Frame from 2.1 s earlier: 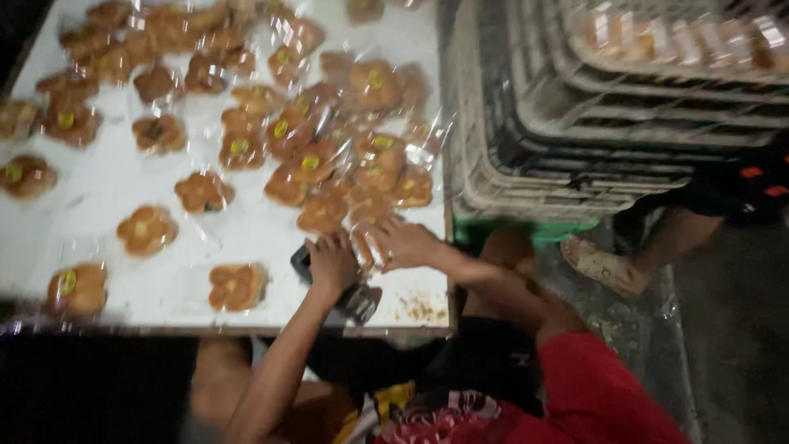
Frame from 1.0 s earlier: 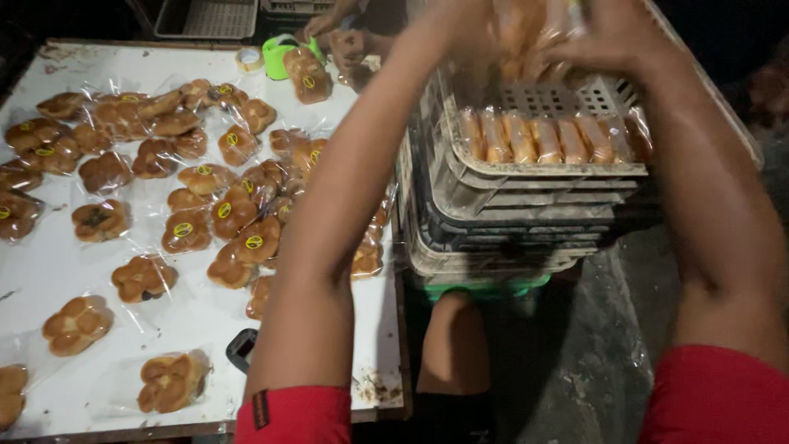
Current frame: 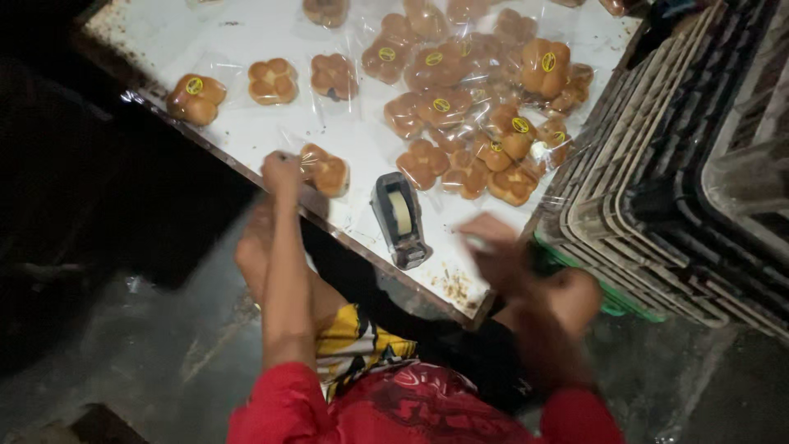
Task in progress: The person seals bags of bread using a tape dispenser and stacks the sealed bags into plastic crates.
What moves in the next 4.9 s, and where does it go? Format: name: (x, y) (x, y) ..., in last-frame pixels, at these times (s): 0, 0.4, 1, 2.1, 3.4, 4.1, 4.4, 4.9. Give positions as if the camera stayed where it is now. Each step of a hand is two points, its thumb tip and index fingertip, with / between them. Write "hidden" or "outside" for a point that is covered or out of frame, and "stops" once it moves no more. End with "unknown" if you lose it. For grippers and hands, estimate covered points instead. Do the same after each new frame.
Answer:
bagged flower-shaped bun: (323, 170) (387, 244) (413, 295) (420, 281) (374, 273) (397, 284) (409, 283) (463, 244)
left hand: (296, 156)/(291, 158) (376, 216)/(356, 193) (404, 250)/(422, 261) (420, 257)/(422, 248) (360, 266)/(356, 258) (387, 273)/(386, 265) (402, 280)/(400, 270) (373, 200)/(363, 188)
right hand: (452, 240)/(452, 221) (403, 229)/(409, 210) (432, 248)/(428, 258) (435, 258)/(432, 244) (419, 262)/(423, 264) (413, 280)/(414, 274) (424, 281)/(430, 263) (470, 244)/(480, 223)

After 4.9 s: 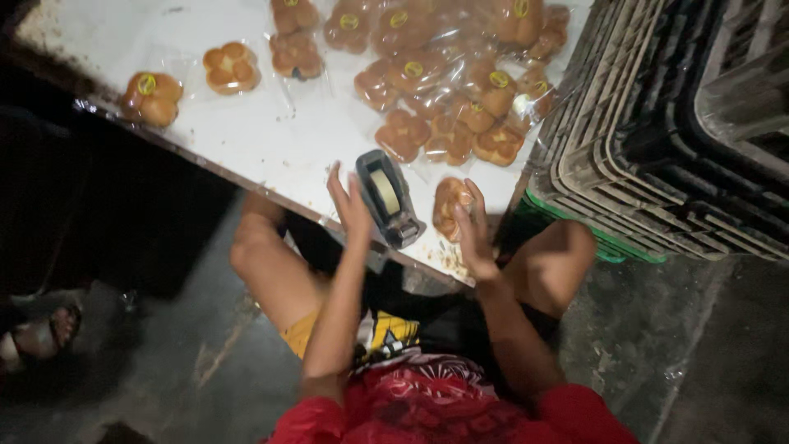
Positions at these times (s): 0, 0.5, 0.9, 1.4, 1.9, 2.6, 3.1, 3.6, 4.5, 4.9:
bagged flower-shaped bun: (451, 208) (441, 200) (432, 193) (420, 184) stops
bagged flower-shaped bun: (402, 134) (411, 119) (436, 164) (419, 238) (411, 244) (413, 250) (417, 252) (407, 249) (365, 236) (387, 235)
left hand: (352, 177)/(340, 165) (398, 121)/(382, 121) (416, 216)/(402, 176) (411, 219)/(416, 217) (394, 224)/(407, 213) (411, 223)/(413, 207) (412, 225)/(409, 216) (405, 222)/(396, 210) (344, 227)/(340, 219) (369, 231)/(367, 220)
right hand: (459, 207)/(467, 183) (419, 163)/(425, 160) (474, 174)/(460, 151) (445, 206)/(440, 212) (424, 236)/(420, 226) (422, 224)/(428, 211) (427, 220)/(428, 207) (419, 229)/(418, 223) (406, 229)/(408, 230) (415, 247)/(412, 238)

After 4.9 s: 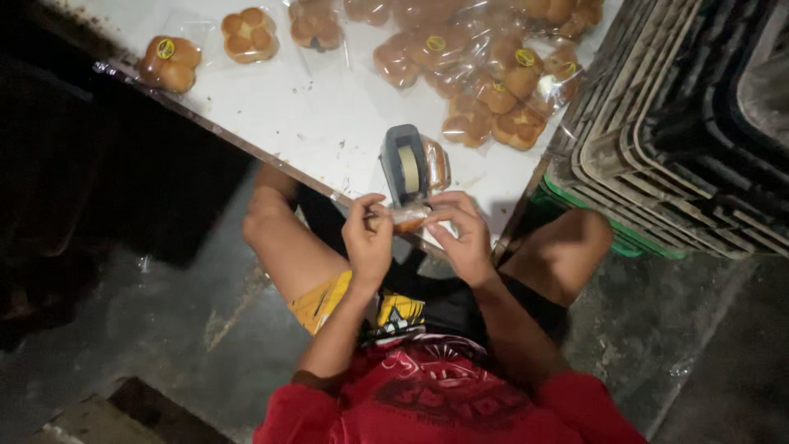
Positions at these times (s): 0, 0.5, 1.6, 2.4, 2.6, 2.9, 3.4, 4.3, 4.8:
bagged flower-shaped bun: (402, 221) (415, 225) hidden (455, 164) stops
bagged flower-shaped bun: (467, 121) (467, 121) (487, 121) (428, 242) (428, 232) (426, 233) (428, 241) (422, 223) (382, 220)
left hand: (384, 217)/(382, 205) (403, 218)/(399, 210) (474, 167)/(468, 133) (410, 202)/(436, 199) (408, 199)/(425, 192) (407, 192)/(421, 194) (423, 211)/(419, 196) (407, 208)/(404, 214) (366, 211)/(353, 204)
right hand: (429, 234)/(427, 224) (418, 235)/(425, 209) (493, 146)/(498, 122) (447, 199)/(439, 200) (441, 214)/(435, 204) (439, 212)/(434, 210) (433, 207)/(432, 200) (430, 203)/(435, 208) (418, 218)/(423, 221)

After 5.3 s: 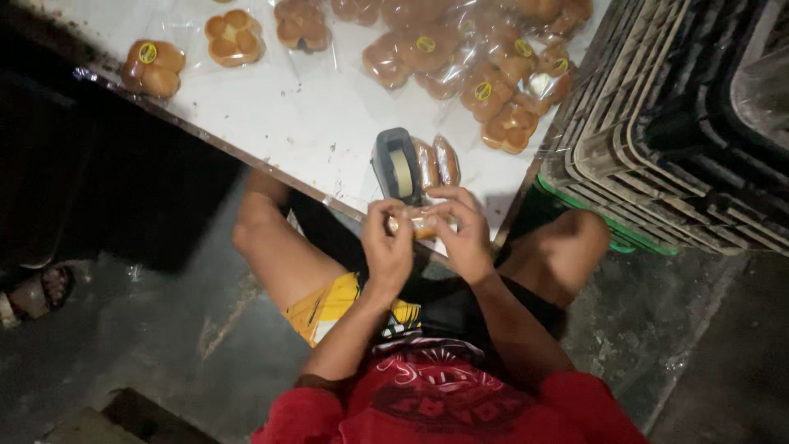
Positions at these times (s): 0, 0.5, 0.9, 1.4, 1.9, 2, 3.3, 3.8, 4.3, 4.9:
bagged flower-shaped bun: (417, 223) (457, 208) (464, 183) (472, 157) stops
bagged flower-shaped bun: (509, 127) (509, 127) (515, 114) (494, 180) (439, 235) (439, 236) (427, 219) (417, 223) (386, 249) (381, 234)
left hand: (403, 213)/(400, 209) (458, 231)/(460, 189) (489, 150)/(487, 119) (498, 179)/(496, 157) (417, 190)/(443, 202) (413, 189)/(442, 202) (426, 205)/(425, 188) (407, 209)/(398, 193) (376, 241)/(371, 228) (364, 227)/(359, 217)
right hand: (433, 218)/(433, 212) (461, 207)/(465, 185) (536, 127)/(542, 117) (565, 173)/(573, 166) (486, 196)/(469, 213) (469, 201)/(463, 205) (437, 195)/(433, 189) (427, 205)/(427, 200) (422, 206)/(423, 208) (420, 242)/(419, 241)

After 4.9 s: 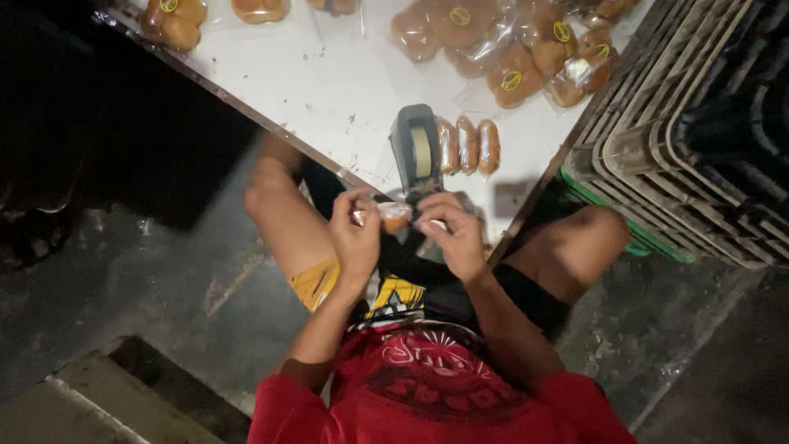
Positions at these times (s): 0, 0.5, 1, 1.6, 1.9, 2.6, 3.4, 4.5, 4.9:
bagged flower-shaped bun: (385, 216) (396, 213) (460, 147) (500, 145) (500, 148) (500, 154) stops
bagged flower-shaped bun: (418, 32) (418, 32) (418, 32) (399, 27) (467, 138) (505, 261) (424, 229) (433, 210) (430, 202)
left hand: (368, 208)/(363, 197) (389, 210)/(389, 199) (430, 178)/(423, 161) (400, 57)/(385, 45) (435, 179)/(414, 121) (416, 193)/(455, 174) (425, 208)/(415, 177) (429, 189)/(419, 165) (423, 171)/(416, 169)
right hand: (423, 228)/(423, 226) (410, 216)/(412, 206) (462, 177)/(481, 144) (504, 138)/(519, 126) (493, 145)/(505, 115) (484, 178)/(475, 179) (444, 207)/(440, 196) (441, 180)/(439, 177) (442, 178)/(442, 174)

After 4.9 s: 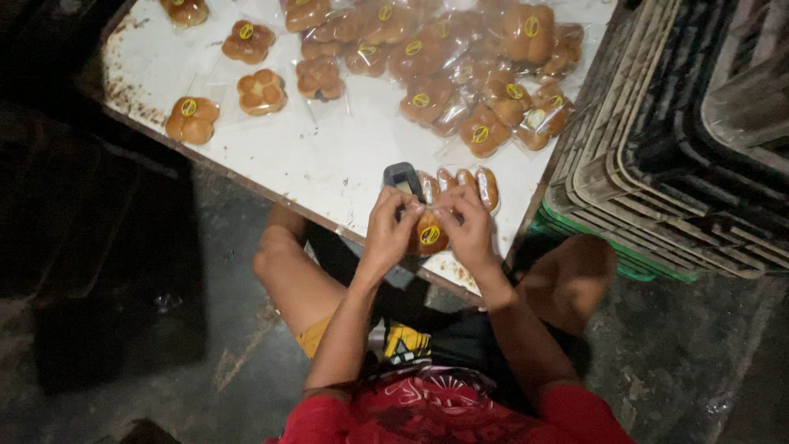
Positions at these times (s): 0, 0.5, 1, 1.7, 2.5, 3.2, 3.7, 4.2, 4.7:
bagged flower-shaped bun: (427, 233) (393, 221) (388, 224) (452, 191) (484, 190) (507, 189) stops
bagged flower-shaped bun: (451, 116) (451, 116) (451, 116) (451, 116) (469, 166) (434, 254) (427, 255) (416, 285) (431, 265)
left hand: (419, 208)/(413, 206) (379, 217)/(369, 204) (375, 217)/(367, 207) (450, 210)/(434, 195) (465, 184)/(417, 143) (414, 236)/(430, 225) (431, 239)/(436, 226) (429, 272)/(432, 265) (416, 226)/(431, 238)
right hand: (437, 212)/(436, 208) (442, 209)/(439, 209) (429, 258)/(437, 260) (458, 207)/(472, 169) (484, 175)/(485, 160) (448, 231)/(445, 235) (470, 208)/(484, 180) (456, 218)/(453, 219) (467, 213)/(461, 236)

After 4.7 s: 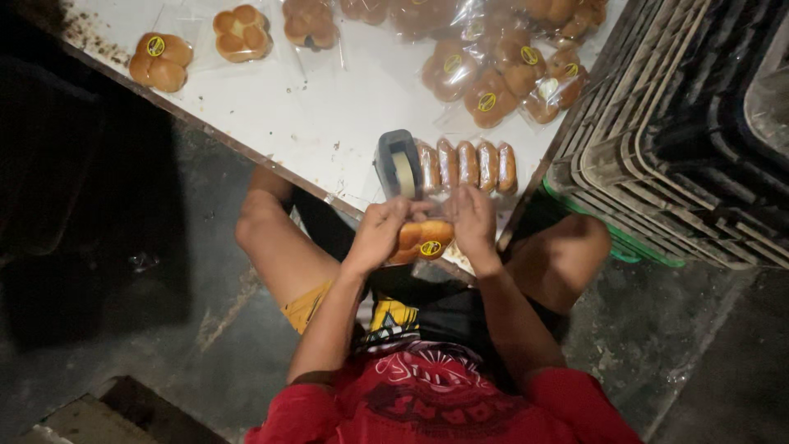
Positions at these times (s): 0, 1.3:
left hand: (409, 201)/(423, 213) (422, 205)/(421, 183)
right hand: (462, 187)/(454, 210) (438, 199)/(437, 190)

